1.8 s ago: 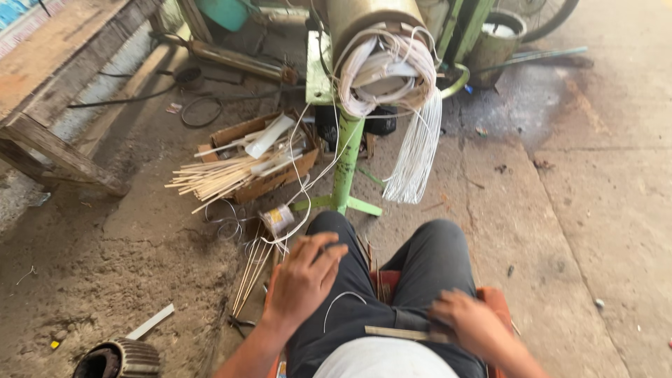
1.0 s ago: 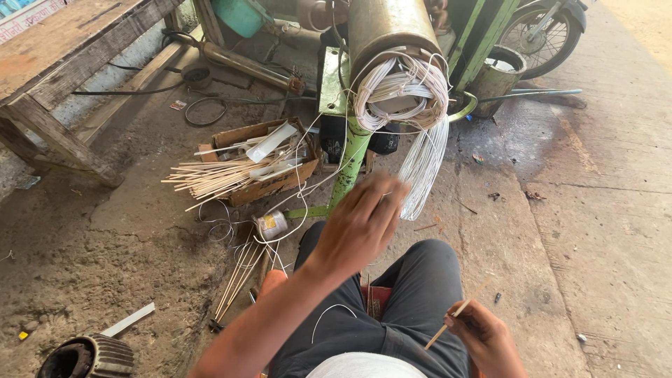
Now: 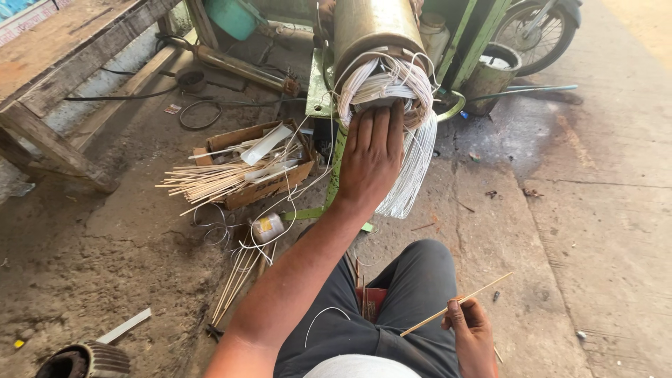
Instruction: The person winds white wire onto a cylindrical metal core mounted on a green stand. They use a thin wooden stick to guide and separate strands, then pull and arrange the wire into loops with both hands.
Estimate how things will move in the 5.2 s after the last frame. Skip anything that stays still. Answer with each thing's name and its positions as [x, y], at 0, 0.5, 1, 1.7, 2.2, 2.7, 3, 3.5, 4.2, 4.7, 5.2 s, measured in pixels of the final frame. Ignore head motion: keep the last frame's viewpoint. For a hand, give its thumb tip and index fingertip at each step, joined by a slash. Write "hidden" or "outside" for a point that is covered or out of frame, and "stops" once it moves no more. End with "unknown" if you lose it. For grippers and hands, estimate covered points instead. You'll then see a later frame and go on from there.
thin wooden stick: [457, 303] [437, 309] [434, 311] [434, 311] [466, 309] [492, 319] [484, 318] [481, 318] [481, 317] [480, 320] [483, 312]
left hand: [397, 133]/[394, 103] [401, 116]/[398, 101] [433, 138]/[398, 99] [408, 128]/[398, 114] [399, 139]/[397, 112] stops
right hand: [453, 303]/[448, 307] [433, 309]/[431, 309] [430, 310]/[428, 311] [430, 309]/[428, 312] [452, 308]/[451, 305] [473, 308]/[481, 305] [474, 314]/[482, 312] [469, 314]/[475, 309] [470, 314]/[475, 307] [467, 316]/[471, 308] [471, 307]/[477, 303]

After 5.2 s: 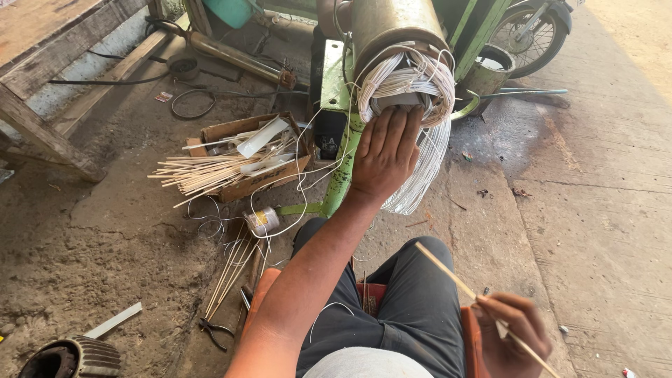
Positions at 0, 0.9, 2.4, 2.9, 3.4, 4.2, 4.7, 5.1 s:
thin wooden stick: [487, 310] [505, 251] [464, 151] [458, 148] [448, 158] hidden hidden hidden
left hand: [412, 138]/[415, 108] [414, 136]/[416, 108] [420, 125]/[417, 101] [421, 125]/[413, 93] [415, 125]/[411, 107] [408, 130]/[414, 102] [406, 131]/[415, 105] [407, 137]/[419, 110]
right hand: [475, 305]/[482, 301] [487, 235]/[507, 249] [449, 136]/[446, 137] [452, 140]/[440, 130] [436, 123]/[428, 118] [430, 111]/[431, 114] [418, 129]/[425, 131] [417, 131]/[419, 130]

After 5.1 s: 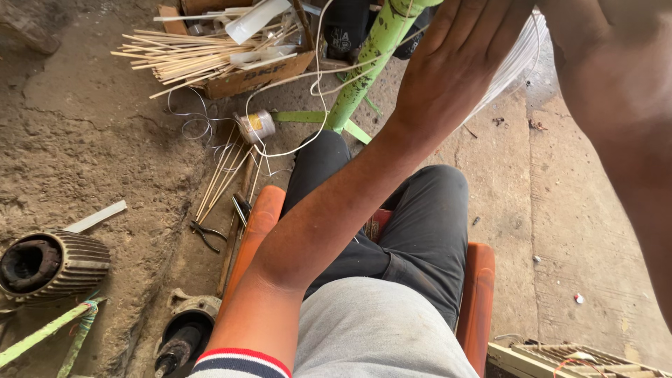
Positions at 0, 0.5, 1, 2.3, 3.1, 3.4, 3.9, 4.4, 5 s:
thin wooden stick: hidden hidden hidden hidden outside outside [534, 103] outside hidden
left hand: [484, 38]/outside [481, 36]/outside [489, 28]/outside [502, 32]/outside [474, 68]/[522, 10] [487, 92]/[488, 45] [469, 79]/[478, 46] [455, 15]/outside [415, 92]/[419, 81]
right hand: [543, 26]/[548, 25] [548, 23]/[549, 11] [586, 2]/outside outside outside [651, 82]/[670, 90] [582, 129]/[599, 129] outside outside

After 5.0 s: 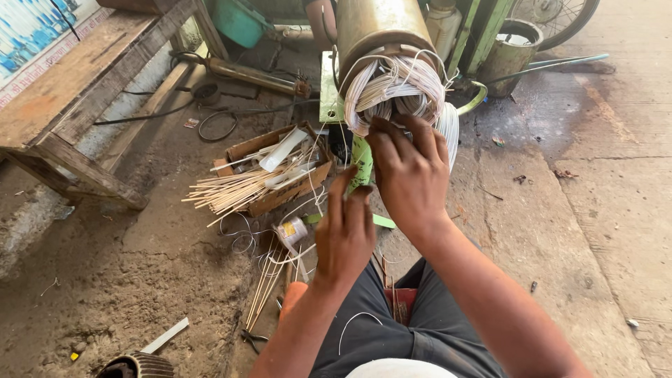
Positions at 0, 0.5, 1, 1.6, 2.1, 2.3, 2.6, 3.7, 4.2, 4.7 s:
long flat wooden stick: hidden hidden hidden hidden hidden hidden hidden hidden [280, 272] outside
left hand: [363, 198]/[361, 192] [348, 215]/[345, 208] [359, 223]/[355, 216] [368, 227]/[362, 220] [361, 234]/[355, 226] [363, 239]/[356, 232] [350, 255]/[344, 249] [263, 289]/[259, 285] [266, 300]/[266, 292] outside

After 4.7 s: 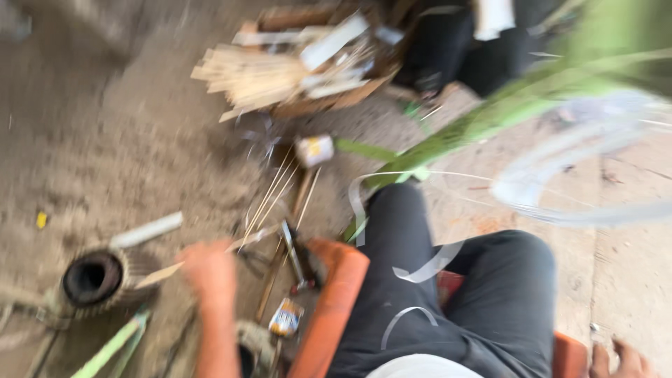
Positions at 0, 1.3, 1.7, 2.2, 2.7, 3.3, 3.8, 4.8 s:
long flat wooden stick: [208, 256] outside outside outside [609, 254] [612, 225] outside [446, 343]
left hand: [221, 247]/[223, 243] outside outside outside outside outside outside [639, 149]/outside

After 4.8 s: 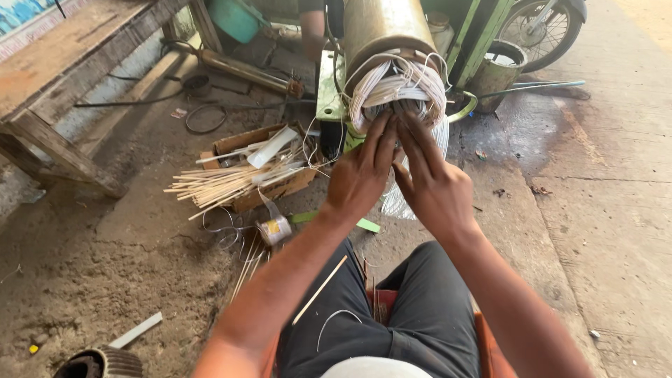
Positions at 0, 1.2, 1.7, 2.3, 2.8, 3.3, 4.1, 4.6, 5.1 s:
coil of white wire: [397, 202] [397, 202] [397, 202] [397, 202] [397, 202] [415, 173] [490, 191] [409, 276] [368, 310]
left hand: [383, 148]/[397, 120] [359, 155]/[362, 138] [361, 153]/[359, 137] [383, 145]/[386, 123] [372, 163]/[380, 134] [240, 216]/[246, 209] [368, 330]/[376, 323] [344, 289]/[361, 279] [308, 309]/[333, 318]
right hand: [403, 171]/[408, 141] [438, 260]/[436, 236] [416, 270]/[415, 249] [391, 143]/[396, 112] [395, 165]/[398, 129] [428, 139]/[434, 130] [493, 137]/[494, 144] [509, 301]/[496, 291] [429, 309]/[432, 291]

